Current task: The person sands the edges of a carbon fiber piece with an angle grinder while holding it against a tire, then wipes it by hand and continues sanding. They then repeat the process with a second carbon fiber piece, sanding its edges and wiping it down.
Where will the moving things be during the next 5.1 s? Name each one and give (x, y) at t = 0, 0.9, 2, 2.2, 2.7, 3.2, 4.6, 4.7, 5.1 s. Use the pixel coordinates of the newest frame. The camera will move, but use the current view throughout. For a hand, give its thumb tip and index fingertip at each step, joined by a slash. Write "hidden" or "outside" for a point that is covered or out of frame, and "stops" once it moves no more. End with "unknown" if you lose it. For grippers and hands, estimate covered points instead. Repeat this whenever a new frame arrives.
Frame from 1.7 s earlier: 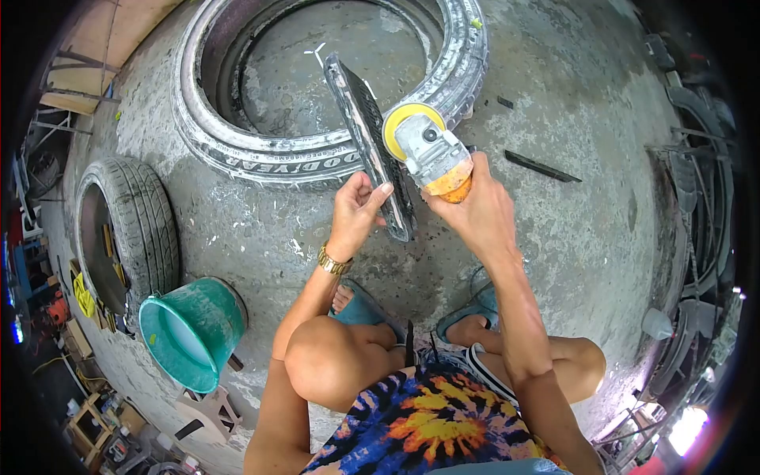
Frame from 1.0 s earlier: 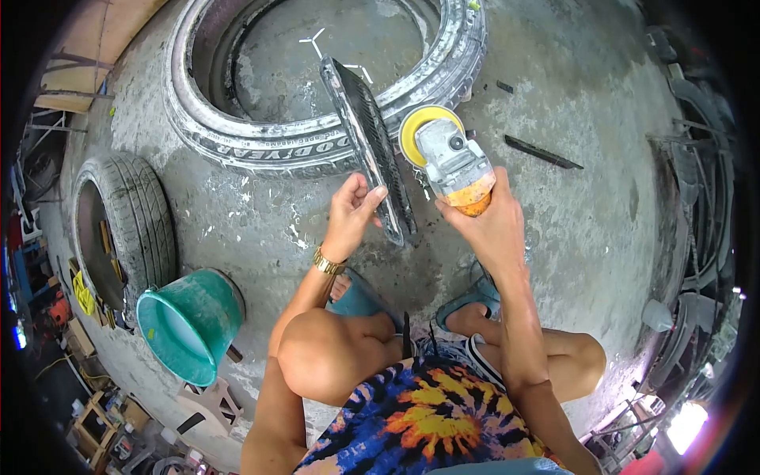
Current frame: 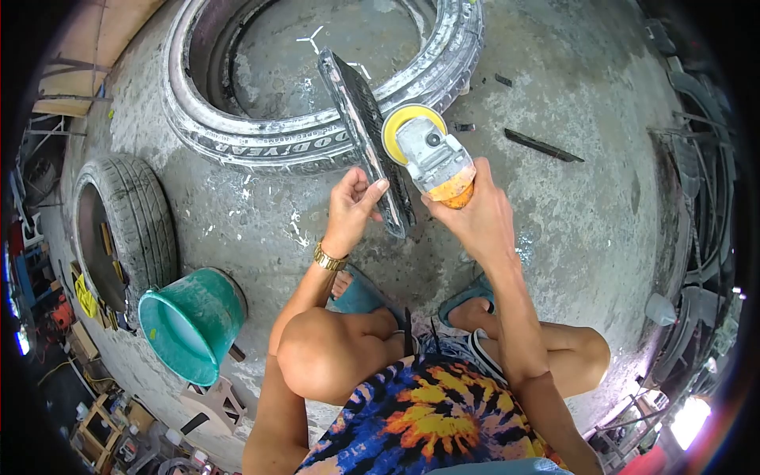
orange angle grinder: (436, 160) (436, 151) (419, 129) (418, 125) (497, 150) (508, 139) (563, 127) (565, 125) (567, 131)
long black carbon fiber piece: (366, 140) (365, 140) (361, 139) (361, 140) (364, 133) (341, 140) (491, 108) (500, 114) (511, 116)
left hand: (384, 181)/(370, 190) (386, 180)/(370, 191) (381, 180)/(368, 187) (382, 179)/(370, 185) (359, 170)/(339, 171) (346, 182)/(305, 126) (505, 191)/(509, 157) (517, 206)/(516, 168) (536, 231)/(523, 184)
right hand: (430, 196)/(468, 178) (430, 188)/(468, 169) (415, 164)/(454, 143) (413, 161)/(450, 141) (483, 126)/(492, 111) (515, 103)/(506, 97) (592, 92)/(565, 89) (596, 94)/(568, 91) (600, 104)/(576, 95)

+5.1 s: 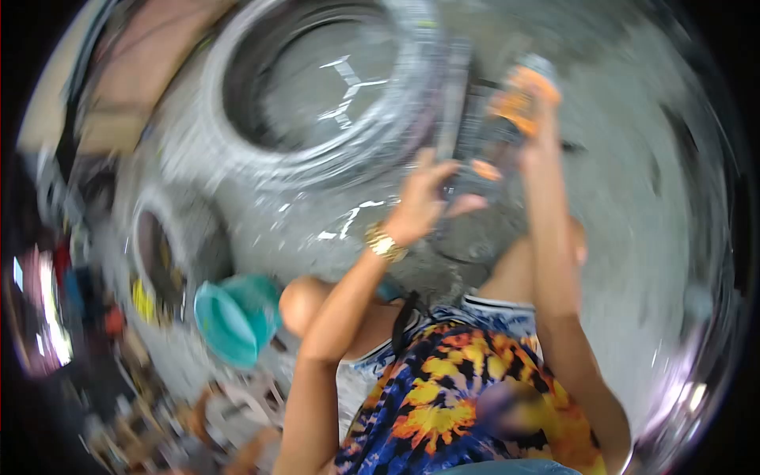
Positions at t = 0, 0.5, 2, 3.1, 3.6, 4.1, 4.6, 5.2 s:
orange angle grinder: (511, 119) (530, 117) (551, 143) (559, 155) (557, 164) (549, 165) (551, 168) (546, 172)
long black carbon fiber piece: (452, 119) (465, 107) (394, 138) (379, 124) stops
left hand: (482, 210)/(468, 173) (494, 215)/(474, 168) (399, 164)/(377, 142) (354, 158)/(354, 138) (317, 175)/(307, 141) (312, 191)/(295, 166) (316, 226)/(306, 194) (329, 169)/(317, 139)
right hand: (534, 85)/(517, 83) (543, 82)/(526, 73) (575, 102)/(552, 105) (584, 112)/(559, 113) (580, 121)/(554, 123) (569, 118)/(545, 121) (573, 117)/(547, 122) (571, 121)/(545, 129)

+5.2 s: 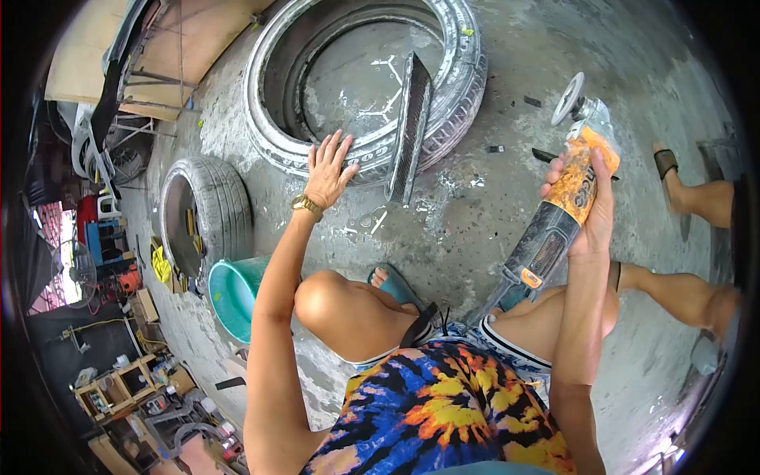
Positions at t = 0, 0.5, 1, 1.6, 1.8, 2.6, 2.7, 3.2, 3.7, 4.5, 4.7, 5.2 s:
orange angle grinder: (566, 199) (570, 198) (573, 206) (571, 199) (568, 201) (561, 195) (560, 193) (559, 185) (546, 193) (520, 194) (523, 200) (531, 206)
left hand: (356, 167)/(348, 137) (363, 179)/(356, 151) (404, 151)/(391, 146) (403, 152)/(395, 148) (385, 134)/(375, 135) (331, 155)/(322, 145) (331, 156)/(321, 149) (330, 158)/(326, 140) (386, 117)/(377, 121) (386, 119)/(379, 115) (387, 121)/(380, 117) (382, 121)/(374, 122)
right hand: (599, 149)/(571, 154) (600, 152)/(574, 156) (603, 162)/(577, 160) (596, 156)/(571, 155) (596, 154)/(570, 155) (589, 148)/(564, 154) (588, 147)/(563, 152) (576, 151)/(555, 152) (569, 152)/(547, 153) (535, 151)/(518, 155) (540, 157)/(521, 158) (549, 164)/(530, 164)

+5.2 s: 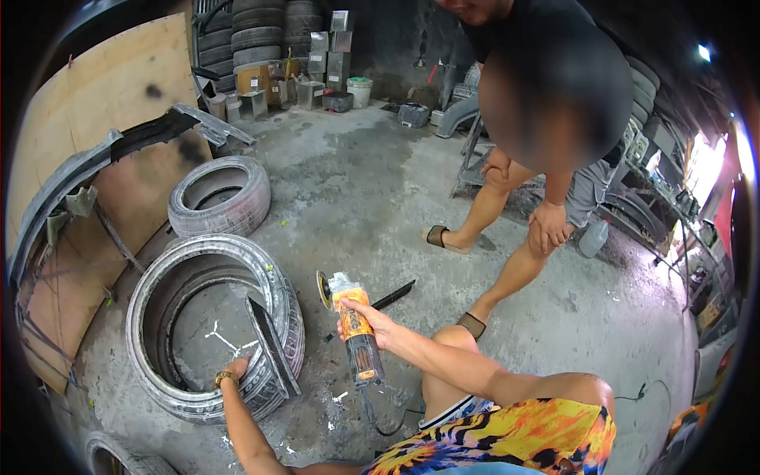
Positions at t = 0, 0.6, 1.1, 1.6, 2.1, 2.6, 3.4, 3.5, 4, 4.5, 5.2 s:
orange angle grinder: (355, 325) (353, 326) (355, 325) (354, 328) (368, 329) (378, 322) (369, 322) (369, 323) (359, 329) (350, 331) (346, 331)
left hand: (248, 355)/(243, 362) (257, 352)/(249, 357) (252, 363)/(246, 353) (213, 339)/(208, 340) (247, 356)/(234, 342) (230, 402)/(217, 391) (237, 364)/(232, 370) (237, 362)/(234, 368) (241, 362)/(235, 369) (251, 367)/(240, 365) (250, 364)/(243, 366)
right hand: (344, 298)/(339, 309) (341, 299)/(337, 310) (343, 298)/(340, 309) (341, 301)/(337, 310) (354, 298)/(350, 309) (366, 292)/(359, 307) (359, 298)/(354, 306) (358, 298)/(353, 307) (348, 304)/(345, 315) (337, 305)/(334, 315) (333, 306)/(331, 317)

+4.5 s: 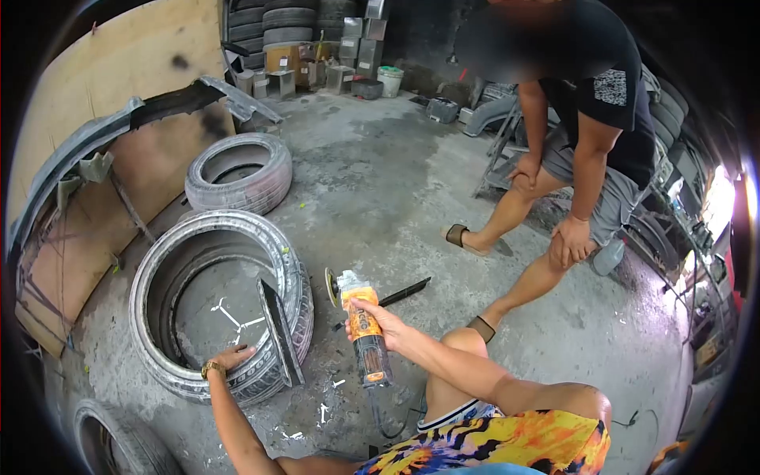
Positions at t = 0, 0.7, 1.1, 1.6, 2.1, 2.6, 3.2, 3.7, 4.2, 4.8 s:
orange angle grinder: (363, 325) (359, 325) (360, 326) (360, 325) (362, 310) (360, 304) (368, 295) (360, 297) (377, 298) (380, 302)
left hand: (255, 351)/(244, 346) (255, 348)/(247, 348) (251, 344)/(241, 350) (255, 346)/(241, 347) (240, 362)/(224, 354) (238, 358)/(225, 357) (220, 361)/(216, 362) (223, 384)/(215, 377) (226, 404)/(206, 388) (264, 371)/(254, 351)
right hand: (354, 297)/(349, 307) (349, 298)/(345, 309) (349, 299)/(345, 309) (348, 300)/(343, 309) (348, 285)/(344, 291) (346, 280)/(343, 286) (358, 271)/(356, 279) (349, 273)/(347, 278) (363, 274)/(361, 282) (366, 275)/(363, 285)

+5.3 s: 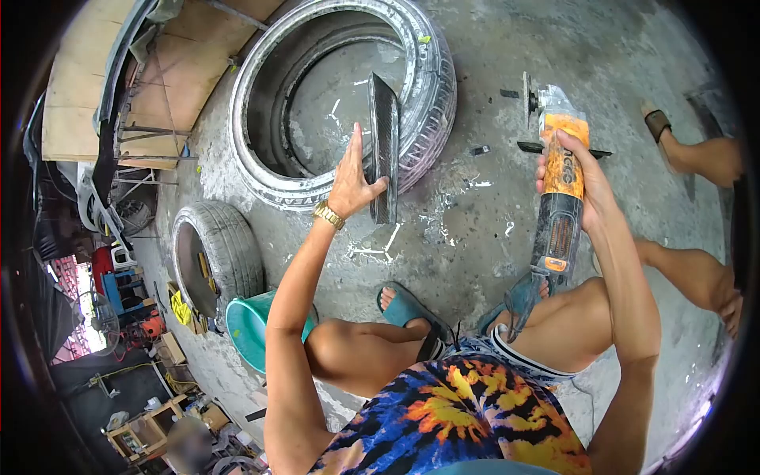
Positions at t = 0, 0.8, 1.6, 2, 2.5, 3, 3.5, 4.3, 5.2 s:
left hand: (384, 180)/(353, 123) (387, 127)/(355, 88) (335, 152)/(332, 162) (330, 156)/(328, 164) (344, 166)/(338, 162) (404, 149)/(390, 117) (392, 221)/(390, 195) (370, 155)/(360, 158) (365, 153)/(387, 123)
right hand: (561, 131)/(545, 140) (566, 133)/(552, 142) (564, 134)/(549, 146) (545, 127)/(531, 136) (545, 131)/(533, 139) (551, 125)/(537, 135) (542, 128)/(531, 141) (542, 131)/(530, 142) (552, 135)/(538, 144)

